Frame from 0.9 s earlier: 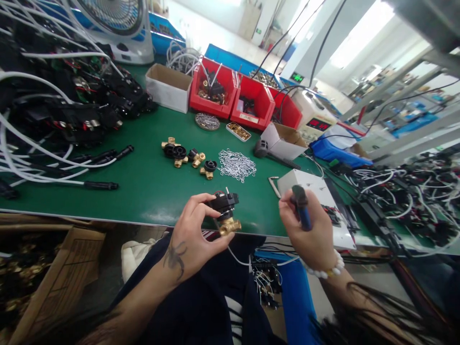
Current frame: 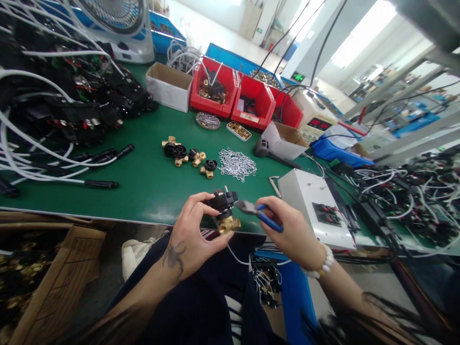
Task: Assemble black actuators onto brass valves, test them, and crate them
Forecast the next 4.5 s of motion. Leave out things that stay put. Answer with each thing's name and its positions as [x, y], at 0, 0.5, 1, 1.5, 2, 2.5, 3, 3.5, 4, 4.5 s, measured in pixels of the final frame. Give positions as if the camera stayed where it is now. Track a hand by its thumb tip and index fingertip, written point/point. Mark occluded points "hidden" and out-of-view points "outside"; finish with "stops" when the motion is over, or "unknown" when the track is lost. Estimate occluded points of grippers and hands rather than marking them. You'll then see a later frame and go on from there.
blue-handled pliers: [259, 213] [243, 233] [279, 213] [252, 225] [303, 204] [251, 220] [278, 210] [250, 218] [263, 214] [244, 224]
right hand: [256, 218]/[248, 211] [237, 226]/[221, 214] [270, 216]/[265, 210] [266, 225]/[258, 222] [273, 214]/[271, 212] [264, 222]/[257, 218] [267, 216]/[262, 212] [264, 217]/[256, 216] [265, 217]/[257, 215] [261, 220]/[251, 219]

